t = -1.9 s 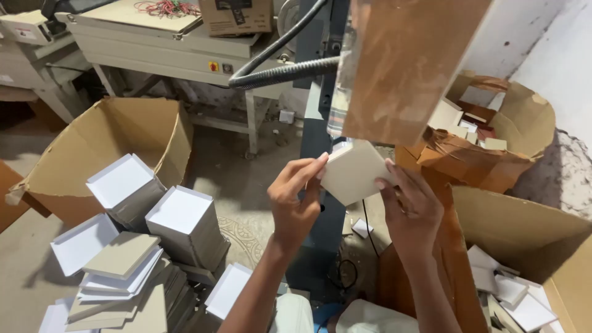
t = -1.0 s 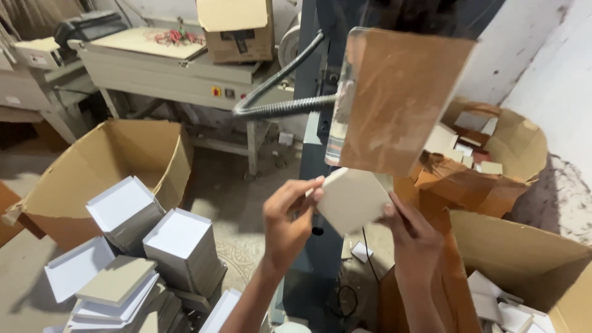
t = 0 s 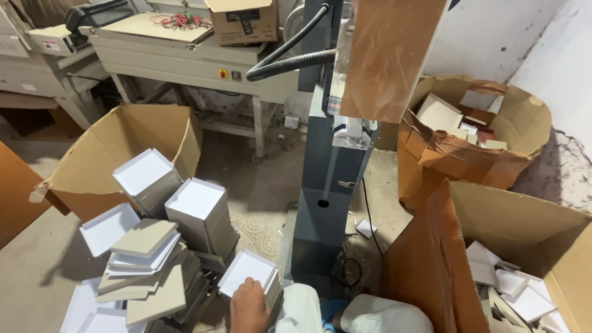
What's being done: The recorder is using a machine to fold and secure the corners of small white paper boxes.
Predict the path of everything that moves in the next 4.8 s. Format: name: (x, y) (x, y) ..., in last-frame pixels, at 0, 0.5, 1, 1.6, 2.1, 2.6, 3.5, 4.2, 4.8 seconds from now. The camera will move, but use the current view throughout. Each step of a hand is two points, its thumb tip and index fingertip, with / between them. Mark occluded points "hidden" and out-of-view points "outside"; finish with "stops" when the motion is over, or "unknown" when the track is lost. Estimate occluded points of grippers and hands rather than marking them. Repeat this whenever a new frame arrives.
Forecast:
small white paper box: (247, 274) (348, 223) (348, 149) (352, 149) (345, 153) (355, 140) (347, 146) (351, 155) (336, 167)
left hand: (260, 298)/(259, 294) (321, 217)/(319, 217) (323, 140)/(331, 126) (333, 147)/(348, 135) (319, 145)/(328, 131) (332, 143)/(339, 132) (325, 144)/(332, 130) (327, 151)/(331, 138) (307, 165)/(310, 157)

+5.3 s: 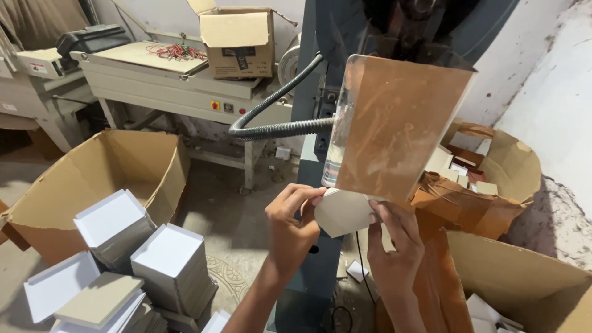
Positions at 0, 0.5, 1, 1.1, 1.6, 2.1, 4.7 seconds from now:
small white paper box: (344, 211) (344, 213) (354, 296) (349, 304) outside outside hidden
small white paper box: (217, 324) (217, 324) (217, 324) (217, 324) (217, 324) (217, 324) outside
left hand: (312, 202)/(321, 185) (313, 206)/(319, 191) (321, 332)/(316, 239) outside/(309, 250) outside/(312, 303) outside outside
right hand: (375, 221)/(375, 204) (375, 221)/(375, 201) (386, 328)/(377, 321) outside/(390, 332) outside outside/(435, 325) outside

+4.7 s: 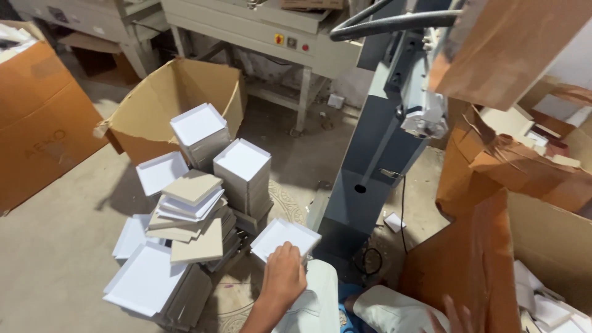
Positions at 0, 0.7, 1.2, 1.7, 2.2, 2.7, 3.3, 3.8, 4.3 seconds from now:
small white paper box: (284, 240) (439, 136) (431, 127) (459, 118) (437, 130) (446, 121) (454, 125) (445, 123) (446, 157)
left hand: (300, 263)/(297, 259) (413, 125)/(421, 105) (400, 120)/(418, 101) (421, 127)/(437, 114) (406, 119)/(421, 104) (410, 115)/(421, 105) (428, 120)/(444, 112) (408, 117)/(420, 103) (408, 159)/(400, 111)
right hand: outside/(431, 314) (450, 149)/(474, 124) (454, 141)/(460, 122) (453, 144)/(473, 120) (456, 147)/(463, 126) (466, 138)/(493, 118) (455, 146)/(465, 127) (456, 139)/(469, 118) (455, 188)/(463, 170)

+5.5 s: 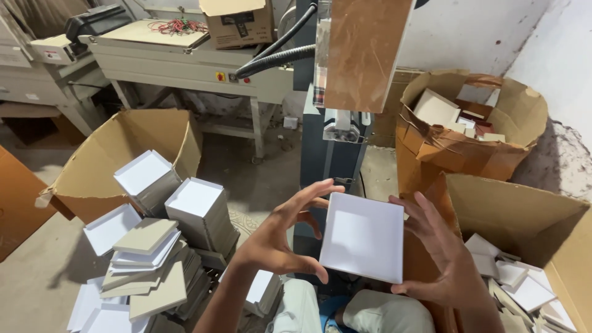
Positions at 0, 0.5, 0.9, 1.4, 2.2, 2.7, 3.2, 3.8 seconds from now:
small white paper box: (363, 238) (369, 246) (402, 257) (487, 239) stops
small white paper box: (253, 283) (253, 283) (253, 283) (250, 271) (332, 163) (334, 131) (335, 126) (344, 136)
left hand: (323, 285)/(329, 180) (328, 292)/(333, 190) (353, 284)/(352, 210) (267, 291)/(260, 290) (312, 161)/(311, 148) (313, 132)/(323, 116) (316, 132)/(324, 122) (322, 141)/(332, 129)
right hand: (393, 292)/(419, 194) (399, 299)/(422, 208) (428, 302)/(451, 227) (494, 294)/(526, 269) (356, 177)/(360, 158) (359, 143)/(362, 127) (360, 142)/(367, 123) (362, 158)/(369, 138)

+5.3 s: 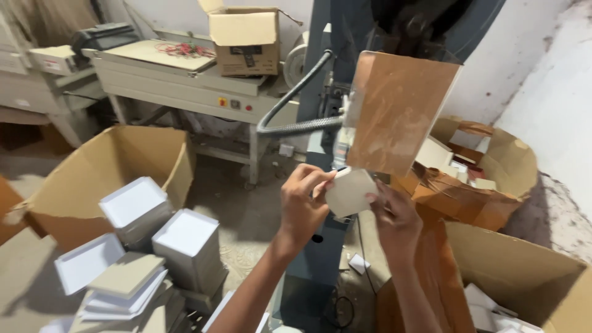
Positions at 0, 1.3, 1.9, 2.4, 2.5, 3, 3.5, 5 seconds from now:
small white paper box: (350, 192) outside stops
small white paper box: (228, 313) (236, 316) (345, 236) (356, 186) (358, 186) (369, 183) (362, 195) (364, 197)
left hand: (327, 188)/(334, 172) outside (320, 232)/(319, 216) (326, 183)/(338, 170) (327, 184)/(339, 170) (332, 187)/(341, 176) (329, 186)/(338, 175) (327, 189)/(337, 179)
right hand: (374, 201)/(379, 184) outside (369, 249)/(371, 227) (379, 199)/(380, 182) (380, 201)/(381, 182) (379, 200)/(393, 182) (377, 201)/(380, 185) (380, 203)/(380, 186)

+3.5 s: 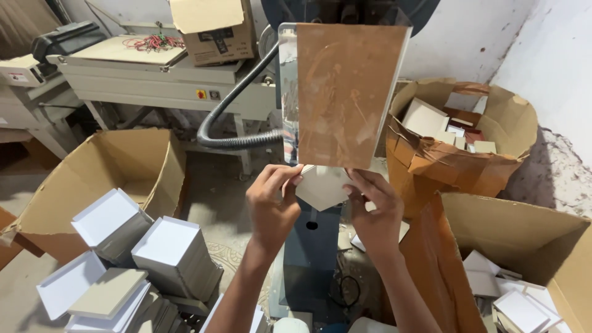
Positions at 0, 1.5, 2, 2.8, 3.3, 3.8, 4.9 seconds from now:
small white paper box: (323, 186) (325, 188) (338, 215) (320, 292) (325, 307) (324, 320) outside
left hand: (294, 179)/(299, 166) (293, 182)/(299, 171) (292, 230)/(290, 212) (268, 296)/(279, 284) (276, 315)/(286, 324) (279, 323)/outside outside
right hand: (349, 187)/(348, 170) (351, 190)/(348, 171) (370, 219)/(373, 205) (362, 291)/(363, 292) (365, 305)/(365, 308) (366, 316)/(366, 319) (363, 327)/(358, 323)

